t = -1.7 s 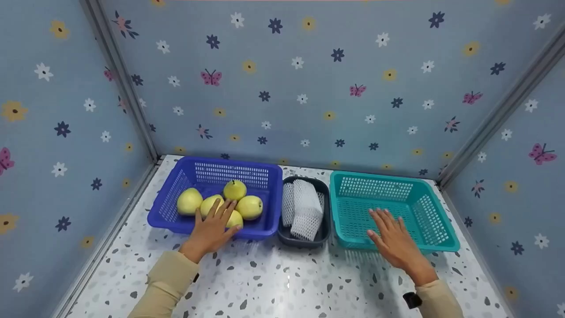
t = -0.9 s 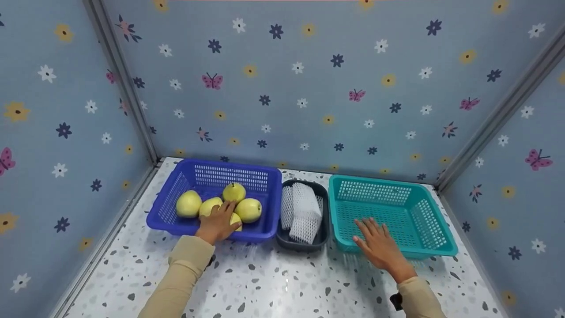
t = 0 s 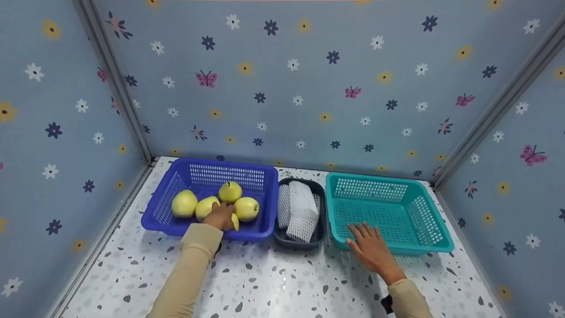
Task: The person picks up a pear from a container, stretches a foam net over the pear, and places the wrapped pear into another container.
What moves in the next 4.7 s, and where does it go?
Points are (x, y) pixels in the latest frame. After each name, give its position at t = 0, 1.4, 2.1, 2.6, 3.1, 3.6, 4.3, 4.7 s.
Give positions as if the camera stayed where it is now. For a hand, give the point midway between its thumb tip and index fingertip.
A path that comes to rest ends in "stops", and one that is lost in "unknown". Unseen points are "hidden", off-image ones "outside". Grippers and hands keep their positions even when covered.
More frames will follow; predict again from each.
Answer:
yellow pear: (231, 221) (228, 216) (248, 217) (265, 234) (280, 247) (292, 255) (298, 253) (299, 252)
left hand: (229, 214) (229, 212) (247, 212) (263, 228) (278, 240) (289, 246) stops
right hand: (341, 229) (341, 234) (344, 239) (343, 240) (332, 233) (295, 255) (296, 250) (296, 248)

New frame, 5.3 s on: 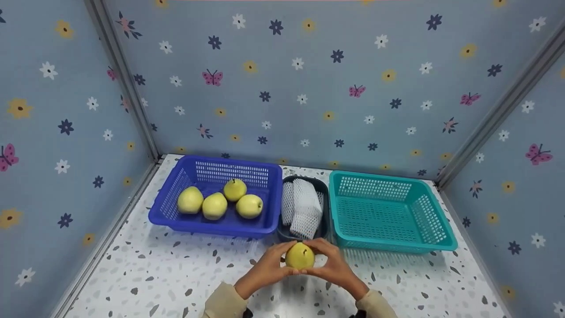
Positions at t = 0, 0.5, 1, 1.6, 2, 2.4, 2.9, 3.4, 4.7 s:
yellow pear: (300, 257) (297, 261) (297, 264) (296, 266) (295, 266) (295, 266) stops
white foam net sleeve: (306, 196) (306, 196) (306, 196) (306, 196) (306, 196) (303, 194) (306, 190) (314, 188) (309, 243)
left hand: (293, 251) (293, 255) (294, 260) (289, 260) (289, 260) (288, 260) (288, 260) (289, 260) (285, 227)
right hand: (296, 252) (295, 255) (293, 259) (302, 231) (300, 200) (300, 196) (306, 180) (318, 176) (317, 234)

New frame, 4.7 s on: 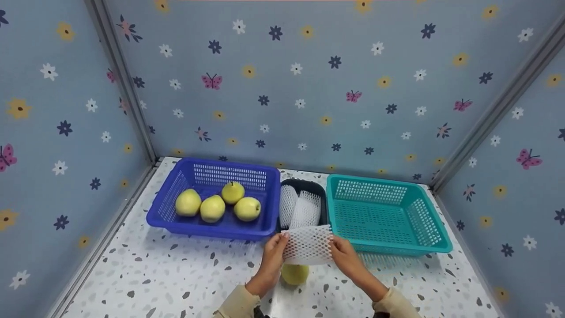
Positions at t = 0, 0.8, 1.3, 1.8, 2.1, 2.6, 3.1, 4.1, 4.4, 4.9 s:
yellow pear: (295, 272) (295, 272) (295, 272) (295, 272) (295, 272) (296, 267) (296, 267) (297, 269) (300, 262) (300, 258)
white foam net sleeve: (307, 245) (309, 254) (297, 262) (297, 258) (297, 263) (296, 266) (297, 270) (297, 274) (301, 267) (301, 264)
left hand: (283, 229) (292, 231) (289, 239) (280, 238) (280, 245) (278, 249) (278, 249) (277, 252) (278, 249) (281, 247)
right hand: (316, 236) (300, 234) (301, 239) (301, 243) (302, 248) (304, 251) (303, 254) (304, 256) (305, 247) (305, 246)

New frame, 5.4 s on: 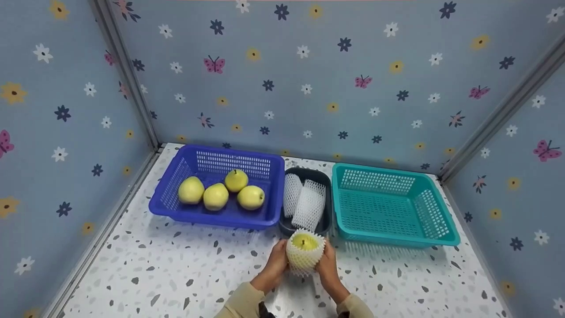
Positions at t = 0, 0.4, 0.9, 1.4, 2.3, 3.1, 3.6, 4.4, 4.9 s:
yellow pear: (305, 250) (304, 246) (306, 246) (314, 241) (357, 194) (363, 186) (358, 189) (352, 198) (369, 217)
white foam net sleeve: (305, 254) (304, 249) (307, 250) (315, 246) (359, 199) (361, 184) (357, 188) (350, 197) (370, 216)
left hand: (288, 236) (289, 233) (289, 237) (292, 234) (261, 212) (266, 216) (263, 212) stops
right hand: (308, 234) (312, 233) (297, 242) (304, 237) (347, 191) (358, 183) (352, 189) (347, 197) (351, 189)

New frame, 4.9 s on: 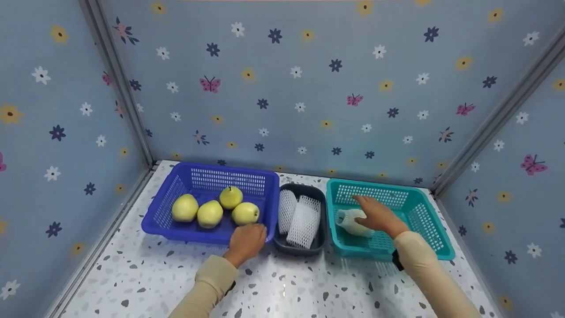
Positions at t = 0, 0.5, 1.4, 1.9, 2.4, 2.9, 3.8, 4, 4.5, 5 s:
yellow pear: (245, 214) (245, 214) (245, 214) (245, 214) (245, 214) (250, 214) (251, 214) (254, 212) (259, 214) (266, 221)
left hand: (256, 228) (257, 229) (257, 228) (246, 212) (241, 195) (246, 199) (248, 207) (251, 204) (255, 208) (262, 220)
right hand: (345, 205) (331, 239) stops

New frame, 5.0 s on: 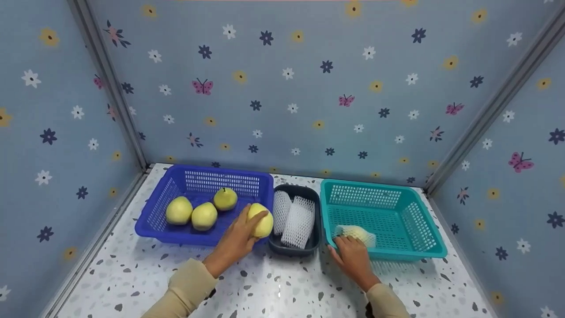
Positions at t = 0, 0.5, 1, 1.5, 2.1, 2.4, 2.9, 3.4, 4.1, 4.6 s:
yellow pear: (260, 221) (274, 228) (281, 238) (292, 246) (296, 253) (296, 255) (294, 266) (292, 270) stops
left hand: (256, 221) (270, 231) (276, 240) (287, 251) (288, 245) (290, 250) (289, 261) (288, 267) stops
right hand: (324, 239) (324, 239) (303, 235) (287, 238) (290, 248) (291, 251) (288, 261) (287, 266) (286, 268) (295, 253)

